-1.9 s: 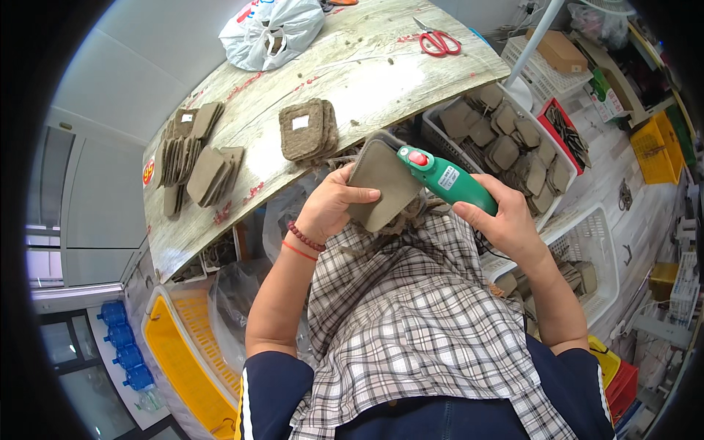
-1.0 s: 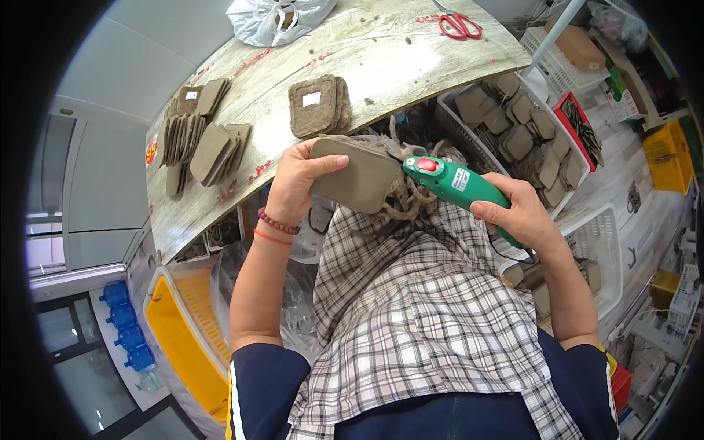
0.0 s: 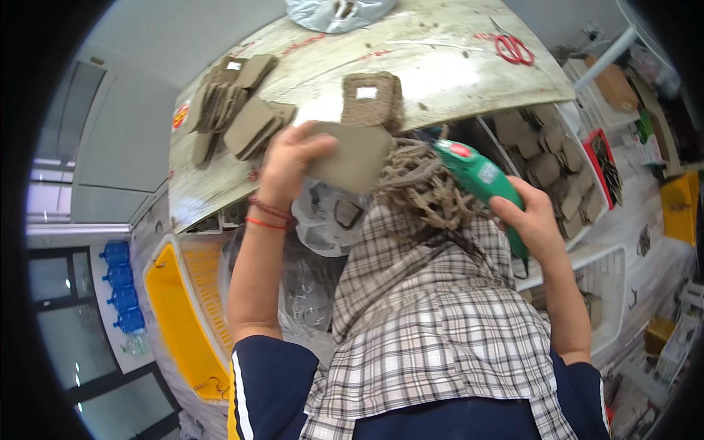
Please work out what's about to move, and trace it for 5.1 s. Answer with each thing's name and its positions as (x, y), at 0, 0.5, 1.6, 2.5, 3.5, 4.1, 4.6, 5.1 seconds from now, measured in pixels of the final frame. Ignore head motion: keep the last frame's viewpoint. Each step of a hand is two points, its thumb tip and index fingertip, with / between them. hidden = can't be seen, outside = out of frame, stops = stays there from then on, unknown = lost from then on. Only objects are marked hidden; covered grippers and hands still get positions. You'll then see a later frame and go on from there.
green electric cutter: (484, 179) (506, 187) (493, 179) (526, 170) (508, 192) (501, 208) (491, 213) (466, 186)
brown fabric pad: (349, 157) (245, 125) stops
brown fabric pad: (367, 99) (367, 99) (390, 91) (439, 135) (440, 187) (402, 183) (420, 206) (402, 213)
left hand: (332, 141)/(331, 127) (357, 103)/(334, 93) (395, 98)/(383, 87) (442, 150)/(439, 130) (427, 192)/(436, 165) (392, 162)/(393, 152) (419, 186)/(418, 176) (394, 187)/(399, 169)
right hand: (491, 198)/(489, 194) (510, 206)/(507, 203) (494, 206)/(496, 194) (528, 197)/(525, 189) (515, 221)/(517, 205) (512, 232)/(508, 222) (502, 240)/(500, 222) (481, 209)/(479, 200)

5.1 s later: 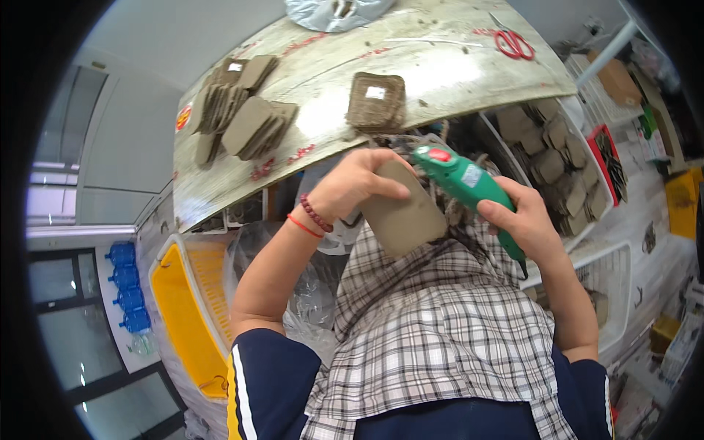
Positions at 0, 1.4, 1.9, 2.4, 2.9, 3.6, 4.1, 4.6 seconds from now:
green electric cutter: (468, 181) (493, 173) (500, 171) (515, 156) (530, 175) (510, 187) (512, 190) (504, 202)
brown fabric pad: (403, 209) (246, 120) stops
brown fabric pad: (375, 100) (377, 83) (405, 90) (438, 116) (437, 139) (438, 167) (426, 178) (402, 177)
left hand: (395, 183)/(401, 165) (374, 95)/(373, 83) (405, 104)/(403, 90) (435, 131)/(435, 114) (427, 149)/(429, 133) (423, 171)/(430, 153) (411, 174)/(412, 155) (388, 160)/(391, 152)
right hand: (483, 204)/(481, 196) (495, 200)/(498, 188) (499, 197)/(503, 185) (513, 184)/(515, 174) (537, 204)/(535, 191) (516, 215)/(520, 194) (520, 213)/(517, 207) (514, 227)/(510, 216)

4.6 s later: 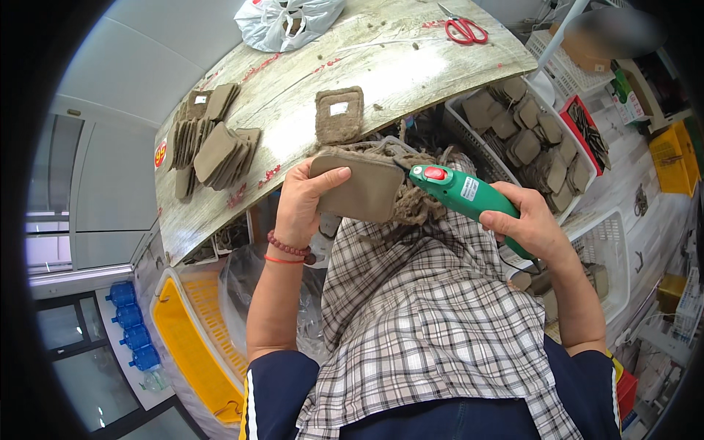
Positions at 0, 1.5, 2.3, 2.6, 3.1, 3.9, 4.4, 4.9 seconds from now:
green electric cutter: (468, 194) (430, 198) (417, 167) (458, 174) (469, 177) (459, 165) (471, 150) (495, 166)
brown fabric pad: (357, 187) (327, 199) (242, 156) (212, 148) stops
brown fabric pad: (339, 115) (339, 115) (339, 115) (339, 115) (338, 117) (347, 94) (389, 115) (400, 144)
left hand: (345, 172)/(348, 163) (326, 183)/(329, 175) (227, 146)/(229, 143) (216, 133)/(197, 127) (350, 127)/(334, 105) (348, 103)/(339, 93) (391, 126)/(384, 111) (393, 156)/(394, 135)
right hand: (480, 218)/(478, 206) (443, 226)/(446, 197) (427, 192)/(429, 178) (466, 195)/(468, 190) (477, 197)/(477, 194) (462, 192)/(467, 176) (473, 179)/(478, 166) (504, 194)/(504, 180)

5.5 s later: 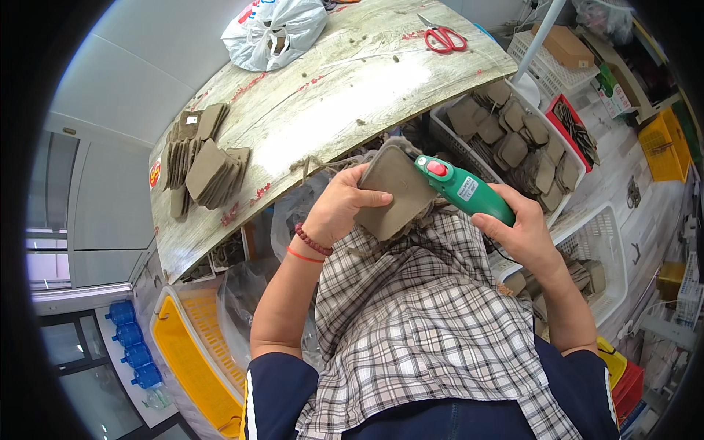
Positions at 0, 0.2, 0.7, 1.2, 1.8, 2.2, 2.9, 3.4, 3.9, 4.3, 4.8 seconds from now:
green electric cutter: (466, 191) (462, 189) (454, 203) (451, 213) (428, 202) (416, 207) (401, 189) (372, 183) (402, 140) (402, 89) (377, 65)
brown fabric pad: (394, 190) (393, 199) (350, 201) (366, 215) (361, 216) (354, 221) (286, 205) (268, 206) (203, 163) (211, 154) (206, 114)
stack of trimmed brown pads: (217, 175) (217, 175) (217, 175) (217, 175) (217, 175) (217, 175) (217, 175) (217, 175) (217, 175) (221, 158) (211, 120)
left hand: (389, 197)/(395, 170) (388, 203)/(394, 180) (342, 186)/(340, 173) (365, 202)/(366, 158) (361, 204)/(364, 158) (351, 205)/(346, 188) (277, 185)/(274, 182) (247, 182)/(243, 177) (195, 166)/(179, 164) (238, 181)/(209, 148) (225, 126)/(195, 103)
right hand: (474, 219)/(479, 194) (472, 215)/(474, 198) (468, 225)/(466, 213) (465, 238)/(466, 210) (441, 227)/(443, 203) (429, 233)/(432, 212) (413, 209)/(419, 190) (387, 207)/(395, 182) (412, 158)/(422, 150) (408, 108)/(419, 82) (370, 81)/(377, 45)

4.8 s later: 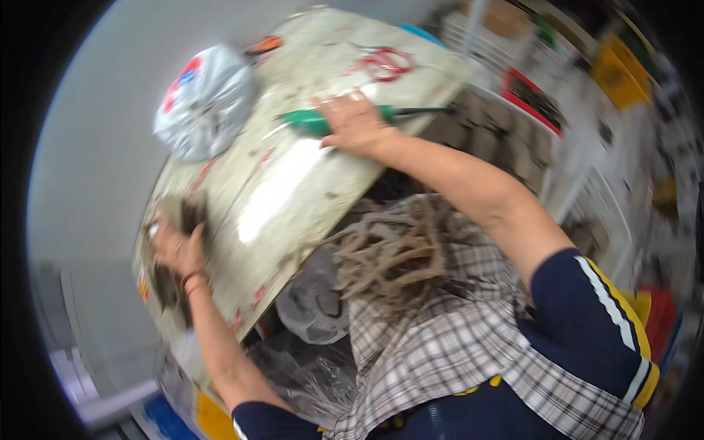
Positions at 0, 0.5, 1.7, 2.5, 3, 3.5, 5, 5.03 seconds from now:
green electric cutter: (329, 121) (336, 123) (336, 123) (336, 123) (336, 123) (336, 123) (433, 229) (433, 230)
stack of fuzzy brown pads: hidden (564, 255) (540, 265) (573, 224) (370, 201) (276, 189) (282, 243) (282, 243)
brown fabric pad: hidden hidden hidden hidden (358, 173) (282, 172) (291, 209) (293, 209)
left hand: (199, 222)/(160, 209) (186, 221)/(157, 210) (464, 210)/(464, 184) (470, 212)/(461, 193) (302, 180)/(341, 169) (277, 202)/(248, 178) (300, 219)/(285, 208) (300, 220)/(286, 208)
right hand: (327, 139)/(322, 99) (552, 229)/(559, 223) (537, 264)/(556, 268) (560, 242)/(591, 223) (399, 190)/(369, 206) (329, 175)/(298, 151) (447, 247)/(443, 231) (447, 248)/(444, 231)

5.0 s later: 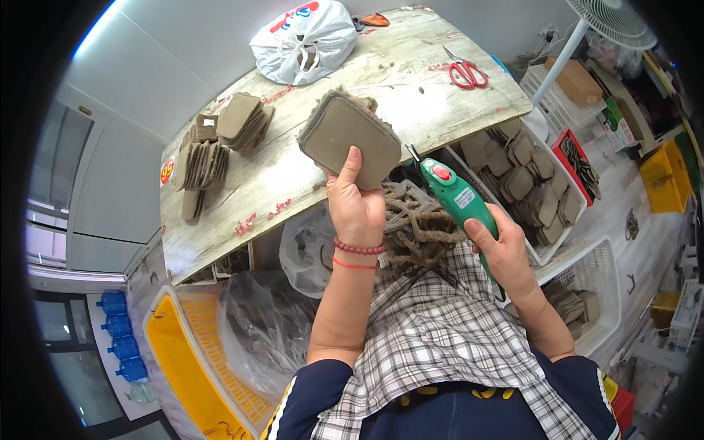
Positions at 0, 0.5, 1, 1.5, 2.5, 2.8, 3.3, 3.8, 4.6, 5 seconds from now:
green electric cutter: (461, 200) (463, 203) (473, 193) (489, 206) (462, 217) (461, 220) (462, 231) (439, 226) (423, 225) (426, 218)
brown fabric pad: (350, 140) (374, 151) (398, 171) (395, 183) (393, 227) (362, 219) (367, 229) (391, 243) (375, 247) (325, 220)
left hand: (352, 149)/(342, 138) (377, 161)/(366, 149) (404, 185)/(396, 167) (390, 195)/(391, 176) (385, 232)/(393, 213) (354, 207)/(346, 198) (360, 212)/(355, 203) (393, 229)/(386, 180) (366, 228)/(358, 173) (305, 204)/(293, 172)
right hand: (467, 221)/(468, 213) (470, 226)/(469, 214) (478, 216)/(476, 206) (502, 226)/(496, 219) (474, 236)/(473, 229) (474, 236)/(471, 235) (477, 250)/(476, 235) (454, 248)/(454, 228) (438, 243)/(437, 230) (440, 237)/(442, 221)

